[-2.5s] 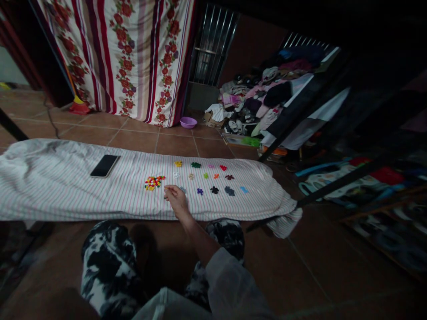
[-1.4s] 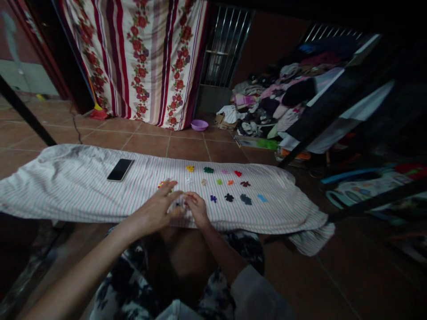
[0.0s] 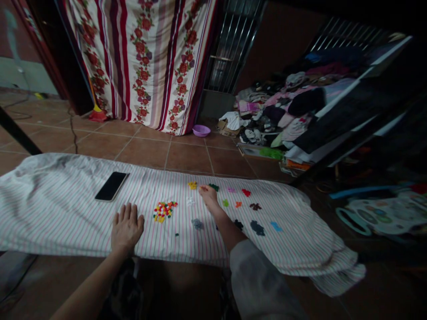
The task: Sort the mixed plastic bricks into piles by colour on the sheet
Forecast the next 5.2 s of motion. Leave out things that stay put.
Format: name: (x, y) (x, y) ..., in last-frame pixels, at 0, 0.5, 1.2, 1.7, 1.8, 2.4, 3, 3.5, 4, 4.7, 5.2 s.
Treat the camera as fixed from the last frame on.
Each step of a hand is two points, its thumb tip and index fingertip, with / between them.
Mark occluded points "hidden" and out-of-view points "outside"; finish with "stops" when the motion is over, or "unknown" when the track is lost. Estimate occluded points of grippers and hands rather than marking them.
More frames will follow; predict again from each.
small dark green brick: (177, 235) (177, 235) (177, 235) (177, 235) (177, 235) (177, 235) (177, 235) (178, 232) (177, 231) (201, 210) (217, 185)
right hand: (199, 189)/(198, 188) (197, 189)/(195, 185) (197, 190)/(195, 185) (196, 183)/(194, 180) (198, 182)/(197, 180) (164, 230)/(160, 225) (182, 210)/(176, 210) (179, 233)/(175, 229) (180, 233)/(176, 231) (203, 214)/(200, 211) (218, 184)/(215, 183)

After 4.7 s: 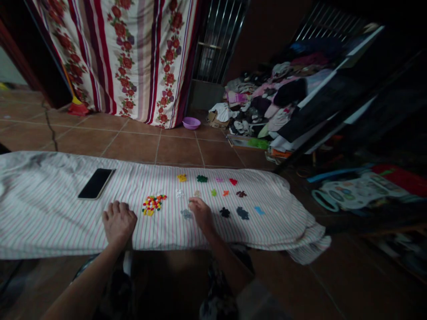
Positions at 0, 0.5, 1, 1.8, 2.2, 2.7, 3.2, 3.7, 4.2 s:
small dark green brick: (189, 201) (205, 176) (201, 175) hidden hidden hidden hidden hidden hidden
small yellow brick: hidden hidden hidden hidden (158, 208) (161, 206) (162, 204) (183, 177) (185, 175)
right hand: (191, 205)/(189, 201) (207, 175)/(203, 175) (203, 173)/(199, 172) (164, 210)/(158, 206) (161, 208)/(160, 206) (163, 206)/(161, 207) (165, 206)/(163, 203) (185, 179)/(181, 176) (187, 176)/(182, 173)

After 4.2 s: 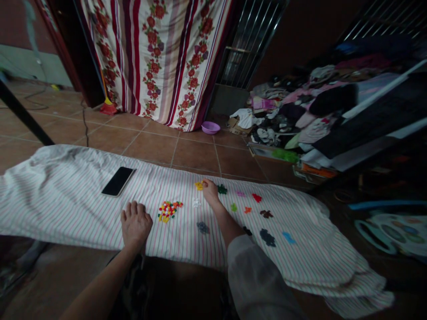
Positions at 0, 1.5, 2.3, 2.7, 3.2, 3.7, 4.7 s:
small yellow brick: hidden hidden (175, 213) (176, 213) (187, 198) (202, 186) (197, 184)
right hand: (205, 184)/(200, 181) (176, 214)/(172, 211) (175, 214)/(174, 212) (178, 215)/(176, 213) (189, 202)/(186, 199) (204, 187)/(200, 184) (199, 186)/(192, 183)

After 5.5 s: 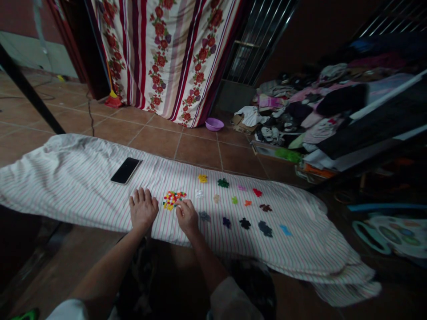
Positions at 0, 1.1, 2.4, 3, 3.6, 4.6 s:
small yellow brick: hidden (179, 205) (209, 181) (207, 180) hidden hidden
right hand: (179, 208)/(175, 203) (179, 207)/(178, 205) (210, 183)/(206, 178) (208, 180)/(206, 176) (211, 182)/(209, 174) (173, 210)/(172, 206)

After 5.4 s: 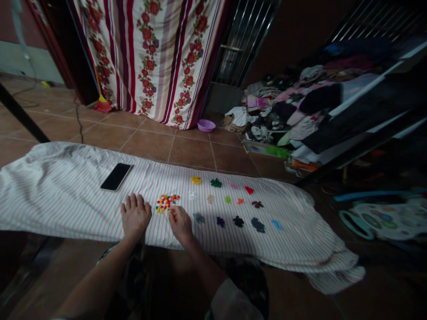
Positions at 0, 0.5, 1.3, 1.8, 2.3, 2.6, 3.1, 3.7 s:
small yellow brick: (169, 211) (185, 196) (202, 180) hidden hidden hidden hidden hidden
small dark green brick: hidden hidden hidden hidden (169, 210) (169, 209) (174, 208) (220, 186)

